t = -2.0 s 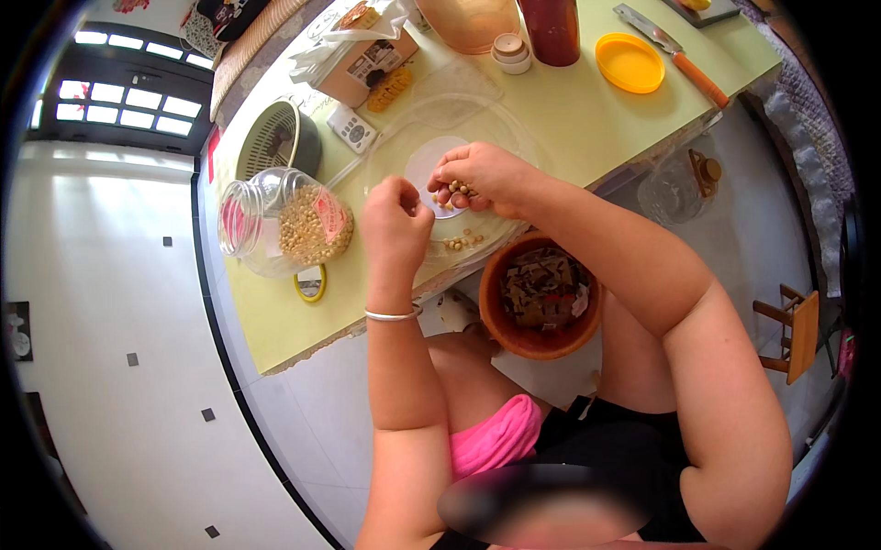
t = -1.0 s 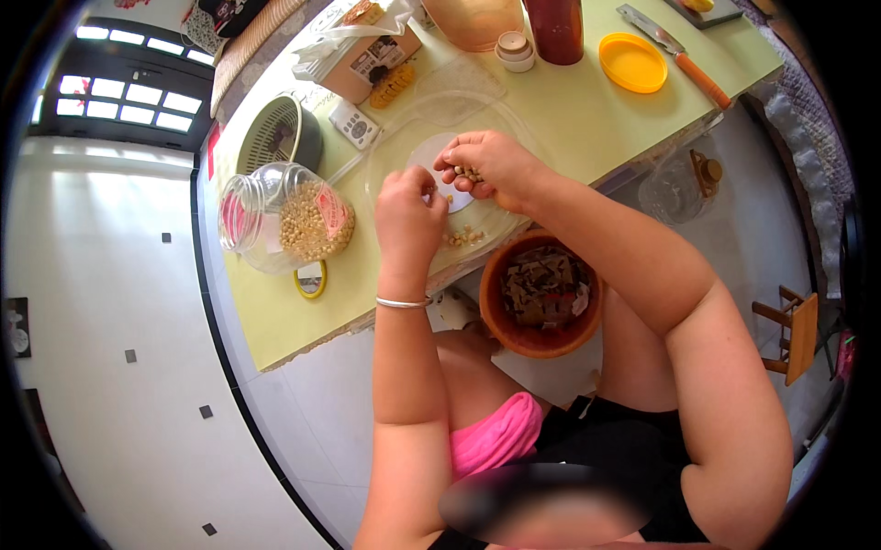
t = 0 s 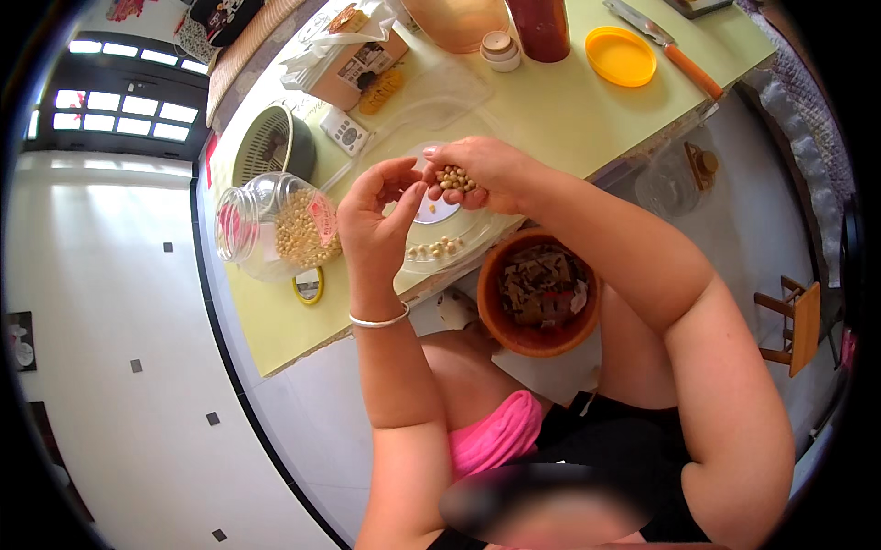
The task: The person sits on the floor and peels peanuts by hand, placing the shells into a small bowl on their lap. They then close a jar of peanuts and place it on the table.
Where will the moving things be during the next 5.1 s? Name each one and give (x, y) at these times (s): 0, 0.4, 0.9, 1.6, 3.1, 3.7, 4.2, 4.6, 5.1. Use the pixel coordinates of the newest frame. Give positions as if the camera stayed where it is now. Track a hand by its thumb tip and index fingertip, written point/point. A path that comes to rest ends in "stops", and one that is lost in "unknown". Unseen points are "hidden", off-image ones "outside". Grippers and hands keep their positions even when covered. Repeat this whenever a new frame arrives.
left hand: (423, 182)/(414, 174) (436, 251)/(425, 233) (457, 243)/(465, 224) (397, 205)/(380, 187) (401, 222)/(400, 216) (391, 216)/(385, 207) (430, 253)/(418, 236) (423, 241)/(420, 229) (377, 194)/(369, 185)
right hand: (426, 153)/(428, 178) (431, 160)/(427, 174) (433, 162)/(429, 176) (423, 162)/(421, 186) (425, 178)/(423, 189) (423, 166)/(418, 187) (420, 180)/(417, 192) (421, 180)/(419, 193) (418, 170)/(417, 193)

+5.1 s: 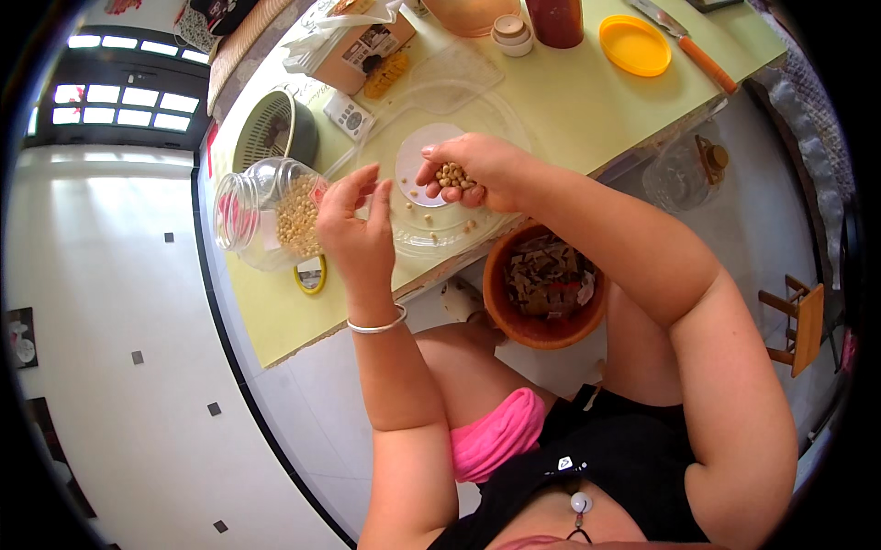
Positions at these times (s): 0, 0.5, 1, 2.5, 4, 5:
left hand: (382, 181)/(373, 171) (389, 209)/(386, 205) (415, 212)/(412, 206) (413, 218)/(407, 214) (407, 179)/(398, 169) (467, 227)/(477, 214)
right hand: (424, 157)/(423, 180) (426, 167)/(425, 179) (425, 167)/(424, 179) (424, 167)/(424, 180) (427, 148)/(426, 169) (435, 142)/(432, 155)

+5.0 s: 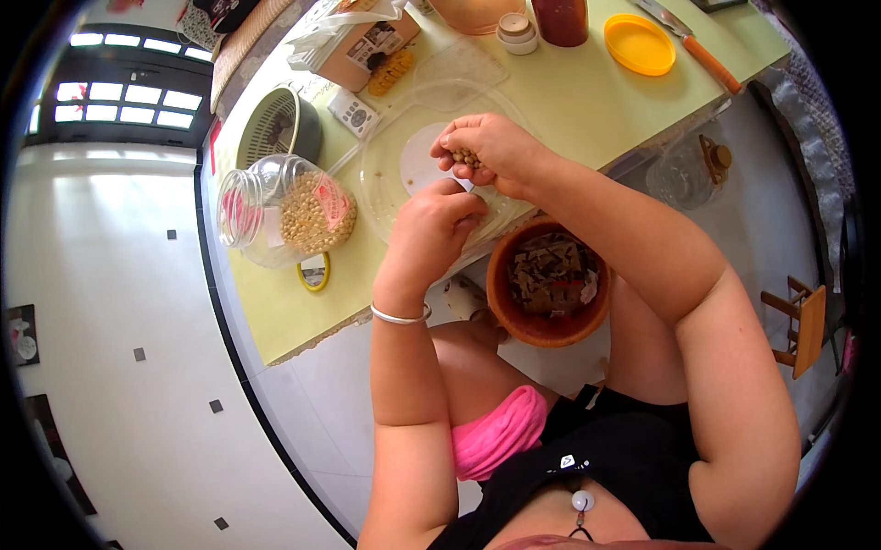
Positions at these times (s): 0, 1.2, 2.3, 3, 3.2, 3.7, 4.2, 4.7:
handful of small beige nuts: (465, 157) (466, 159) (460, 175) (467, 154) (465, 158) (463, 164) stops
left hand: (472, 224)/(483, 212) (376, 183)/(378, 167) (403, 191)/(398, 177) (466, 200)/(460, 181) (459, 198)/(458, 184) (433, 189)/(432, 179) (427, 176)/(420, 160) (435, 209)/(435, 201)
right hand: (441, 139)/(438, 152) (441, 138)/(436, 159) (435, 161)/(432, 174) (447, 136)/(439, 146) (446, 140)/(439, 148) (440, 148)/(436, 158) (441, 136)/(435, 153) (438, 148)/(434, 160)

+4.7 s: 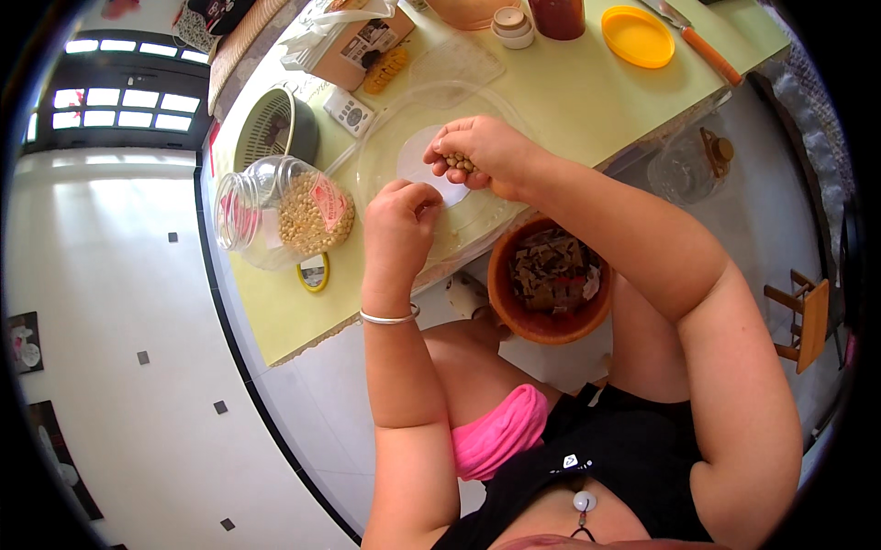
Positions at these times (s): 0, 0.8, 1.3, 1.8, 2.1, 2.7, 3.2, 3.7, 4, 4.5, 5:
yellow jar lid: (637, 37) (637, 37) (637, 37) (637, 37) (637, 37) (637, 37) (637, 37) (637, 37) (637, 37) (646, 33) (412, 82)
handful of small beige nuts: (460, 162) (459, 165) (458, 166) (462, 155) (462, 156) (484, 131) (242, 135) hidden hidden hidden hidden
left hand: (433, 208)/(433, 199) (403, 178)/(400, 169) (403, 191)/(397, 186) (438, 214)/(431, 208) (447, 230)/(443, 223) (433, 180)/(430, 181) (427, 199)/(425, 201) (355, 225)/(347, 228) (352, 229)/(345, 230) (376, 218)/(368, 213) (284, 224)/(243, 256)
right hand: (435, 145)/(431, 158) (430, 142)/(427, 164) (431, 152)/(429, 165) (439, 132)/(435, 154) (440, 134)/(433, 153) (459, 106)/(450, 127) (217, 109)/(218, 134) (214, 226)/(234, 200) (375, 68)/(384, 57) (628, 53)/(658, 7) (453, 114)/(382, 15)

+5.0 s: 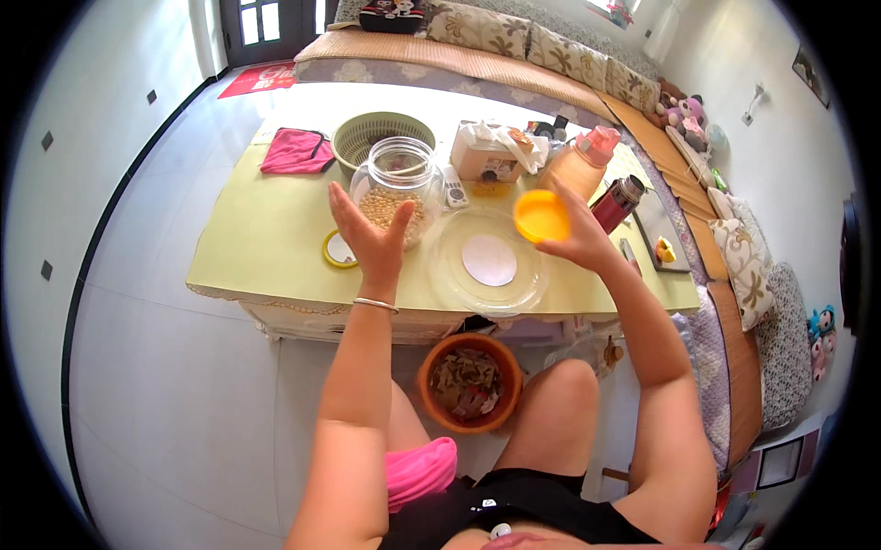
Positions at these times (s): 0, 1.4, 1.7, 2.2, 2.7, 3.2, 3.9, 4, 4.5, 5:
clear plastic jar of nuts: (396, 192) (397, 196) (396, 198) (398, 198) (435, 176) (583, 239) (572, 265) (572, 265) (598, 290) (633, 287)
yellow jar lid: (542, 217) (394, 158) (397, 158) (408, 161) (448, 133) (607, 195) (602, 238) (602, 238) (630, 268) (640, 240)
clear plastic plate with white center: (489, 260) (489, 260) (489, 260) (489, 260) (489, 260) (489, 260) (489, 260) (553, 292) (575, 317) (624, 338)
left hand: (416, 205)/(337, 184) (436, 215)/(354, 180) (436, 215)/(356, 181) (432, 216)/(361, 183) (443, 228)/(379, 201) (476, 277)/(455, 275) (488, 288)/(474, 267) (495, 291)/(481, 275) (557, 293)/(544, 236) (644, 267)/(626, 213)
right hand: (540, 244)/(554, 180) (373, 173)/(373, 149) (372, 182)/(392, 136) (395, 197)/(402, 142) (428, 163)/(439, 107) (587, 224)/(593, 166) (576, 309)/(573, 322) (569, 315)/(559, 321) (582, 336)/(573, 314) (623, 362)/(612, 345)

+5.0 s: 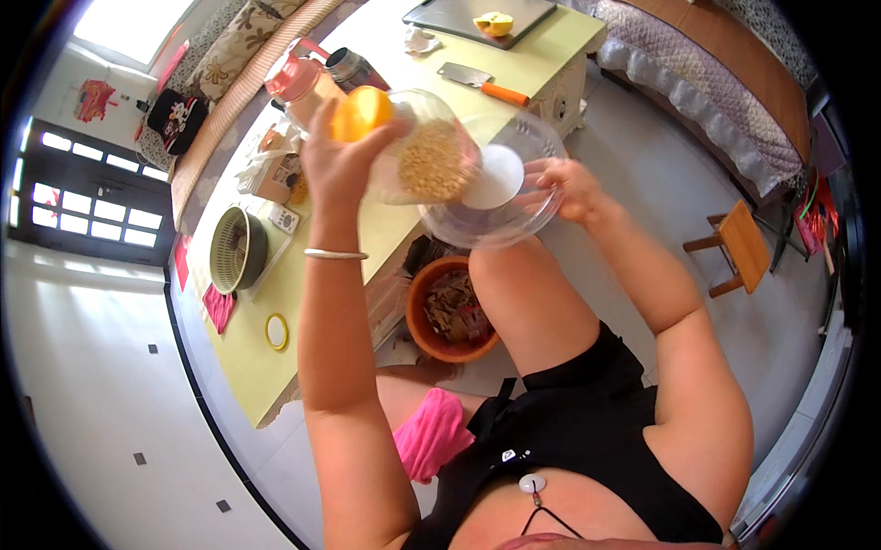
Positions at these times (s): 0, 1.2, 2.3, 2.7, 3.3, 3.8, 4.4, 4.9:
clear plastic jar of nuts: (417, 148) (364, 198) (476, 184) (572, 193) (524, 204) hidden hidden hidden
yellow jar lid: (358, 118) (320, 182) (484, 173) (595, 174) (539, 181) hidden hidden hidden
clear plastic plate with white center: (493, 179) (468, 198) hidden hidden hidden hidden hidden hidden
left hand: (397, 125)/(343, 102) (355, 186)/(307, 152) (485, 200)/(439, 118) (558, 216)/(559, 127) (468, 225)/(448, 156) (425, 236)/(406, 186) stops
right hand: (542, 183)/(521, 172) (480, 207)/(484, 207) (467, 218)/(455, 137) (552, 219)/(541, 134) (512, 222)/(518, 164) (442, 183)/(450, 153) (446, 195)/(453, 174) (521, 225)/(512, 239)

